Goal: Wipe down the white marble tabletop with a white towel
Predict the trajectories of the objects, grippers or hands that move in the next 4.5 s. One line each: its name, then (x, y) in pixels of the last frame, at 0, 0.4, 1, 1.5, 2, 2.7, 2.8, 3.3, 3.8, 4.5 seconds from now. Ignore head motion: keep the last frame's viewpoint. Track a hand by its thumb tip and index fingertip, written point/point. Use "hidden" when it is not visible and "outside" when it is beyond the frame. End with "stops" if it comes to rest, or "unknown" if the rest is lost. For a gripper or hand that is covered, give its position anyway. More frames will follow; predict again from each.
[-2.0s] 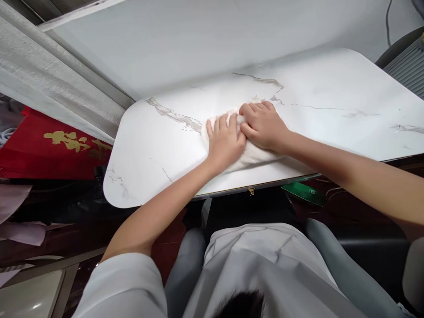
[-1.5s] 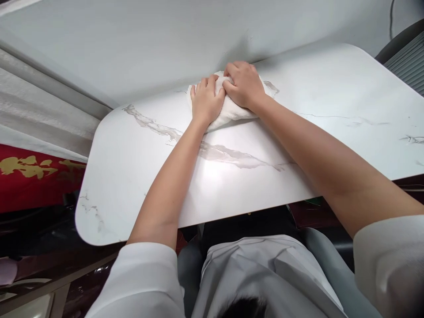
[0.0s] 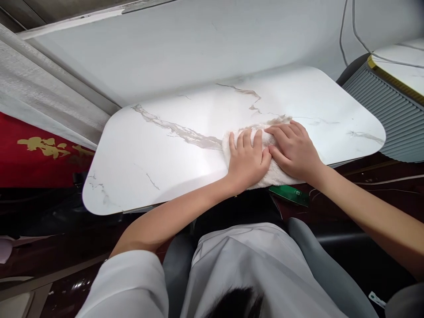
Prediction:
white towel: (265, 155) (271, 149) (261, 98) (264, 84) (279, 100) (334, 156) (337, 155) (318, 110) (302, 84) (307, 81)
left hand: (264, 148)/(259, 131) (269, 143)/(267, 126) (258, 91)/(258, 81) (259, 73)/(258, 65) (276, 94)/(274, 83) (341, 150)/(338, 132) (340, 146)/(338, 129) (315, 99)/(317, 88) (303, 72)/(301, 67) (305, 71)/(305, 64)
right hand: (270, 146)/(260, 133) (276, 138)/(267, 128) (264, 88)/(260, 84) (267, 71)/(263, 67) (282, 92)/(278, 86) (347, 148)/(335, 130) (346, 144)/(336, 127) (321, 98)/(313, 89) (302, 67)/(301, 67) (314, 66)/(311, 63)

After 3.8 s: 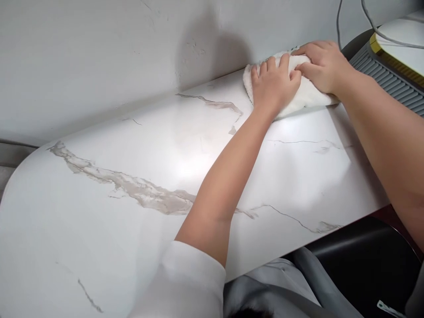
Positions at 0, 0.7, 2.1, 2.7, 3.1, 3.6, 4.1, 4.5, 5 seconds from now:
white towel: (293, 83) (299, 78) (309, 188) (264, 107) (252, 85) (250, 89) (254, 128) (254, 187) (232, 214)
left hand: (296, 69)/(290, 60) (297, 65)/(296, 54) (309, 181)/(302, 153) (256, 94)/(258, 83) (246, 72)/(253, 65) (245, 77)/(247, 63) (249, 116)/(248, 101) (248, 178)/(246, 154) (224, 208)/(220, 179)
right hand: (293, 60)/(289, 58) (307, 57)/(302, 51) (314, 174)/(306, 144) (269, 94)/(267, 87) (256, 70)/(254, 68) (257, 74)/(254, 70) (262, 116)/(256, 102) (260, 178)/(255, 154) (234, 204)/(227, 177)

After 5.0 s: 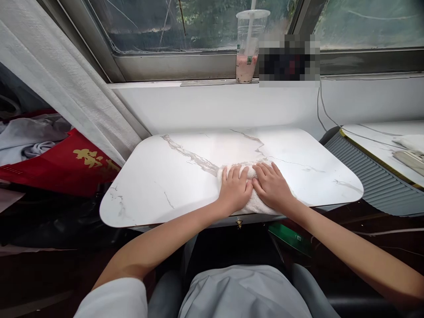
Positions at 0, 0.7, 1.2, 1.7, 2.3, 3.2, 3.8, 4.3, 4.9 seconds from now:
white towel: (250, 188) (229, 142) (228, 137) (228, 147) (230, 193) (201, 155) (195, 138) (195, 137) (196, 158)
left hand: (248, 180)/(248, 168) (225, 135)/(227, 131) (223, 130)/(225, 126) (224, 141)/(225, 135) (222, 185)/(223, 173) (193, 148)/(199, 143) (188, 131)/(194, 128) (187, 128)/(193, 127) (188, 149)/(192, 144)
right hand: (254, 178)/(251, 168) (231, 135)/(231, 134) (230, 127)/(230, 129) (231, 141)/(230, 133) (229, 187)/(228, 170) (199, 146)/(201, 144) (190, 127)/(196, 131) (191, 126)/(194, 129) (197, 151)/(198, 143)

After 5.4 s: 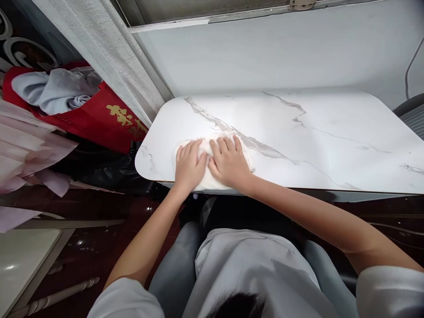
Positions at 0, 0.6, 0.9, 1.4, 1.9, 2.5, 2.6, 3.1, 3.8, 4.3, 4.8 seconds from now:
white towel: (212, 164) (192, 133) (187, 117) (185, 105) (184, 106) (173, 135) (171, 137) (175, 154) (203, 157) (211, 115) (212, 110)
left hand: (203, 153)/(205, 142) (183, 124)/(187, 117) (180, 110)/(183, 104) (178, 96)/(180, 93) (176, 98)/(177, 97) (162, 124)/(164, 119) (160, 130)/(163, 124) (162, 145)/(165, 137) (192, 143)/(193, 134) (204, 108)/(205, 104) (206, 103)/(208, 99)
right hand: (211, 157)/(211, 141) (191, 126)/(193, 121) (194, 109)/(190, 107) (184, 83)/(188, 95) (178, 93)/(184, 100) (170, 127)/(173, 122) (169, 134)/(172, 128) (172, 151)/(175, 144) (200, 149)/(203, 135) (211, 107)/(211, 107) (215, 103)/(213, 101)

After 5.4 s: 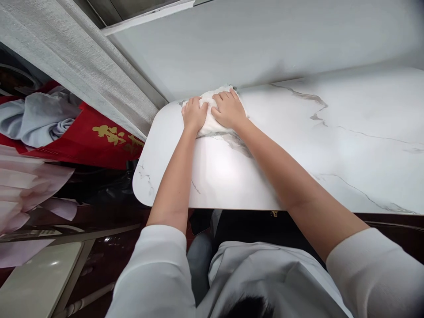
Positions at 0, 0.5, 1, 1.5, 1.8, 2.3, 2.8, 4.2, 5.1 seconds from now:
white towel: (212, 112) (213, 109) (214, 106) (225, 143) (244, 187) (260, 156) (257, 108) (281, 147) (315, 148)
left hand: (204, 104)/(207, 100) (206, 99)/(208, 96) (208, 96)/(210, 93) (217, 133)/(216, 122) (240, 178)/(237, 156) (255, 146)/(254, 130) (254, 98)/(255, 89) (276, 135)/(272, 121) (315, 137)/(313, 121)
right hand: (214, 105)/(213, 99) (218, 100)/(214, 95) (220, 98)/(216, 92) (229, 136)/(225, 124) (250, 182)/(244, 159) (263, 148)/(259, 135) (264, 92)/(259, 93) (286, 137)/(280, 122) (324, 137)/(314, 122)

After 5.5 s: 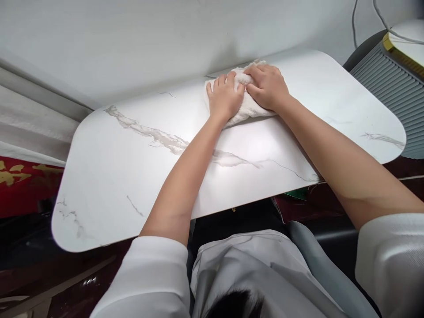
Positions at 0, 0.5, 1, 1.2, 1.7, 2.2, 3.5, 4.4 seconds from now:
white towel: (242, 95) (244, 83) (252, 86) (268, 106) (312, 153) (318, 107) (306, 63) (300, 150)
left hand: (240, 84)/(238, 71) (238, 68)/(239, 60) (248, 77)/(247, 66) (265, 96)/(261, 82) (311, 144)/(308, 123) (316, 95)/(314, 81) (302, 51)/(301, 43) (298, 144)/(295, 123)
right hand: (246, 82)/(242, 77) (249, 66)/(242, 61) (260, 78)/(254, 67) (274, 100)/(271, 83) (324, 149)/(313, 127) (326, 98)/(323, 81) (314, 50)/(312, 42) (312, 144)/(308, 124)

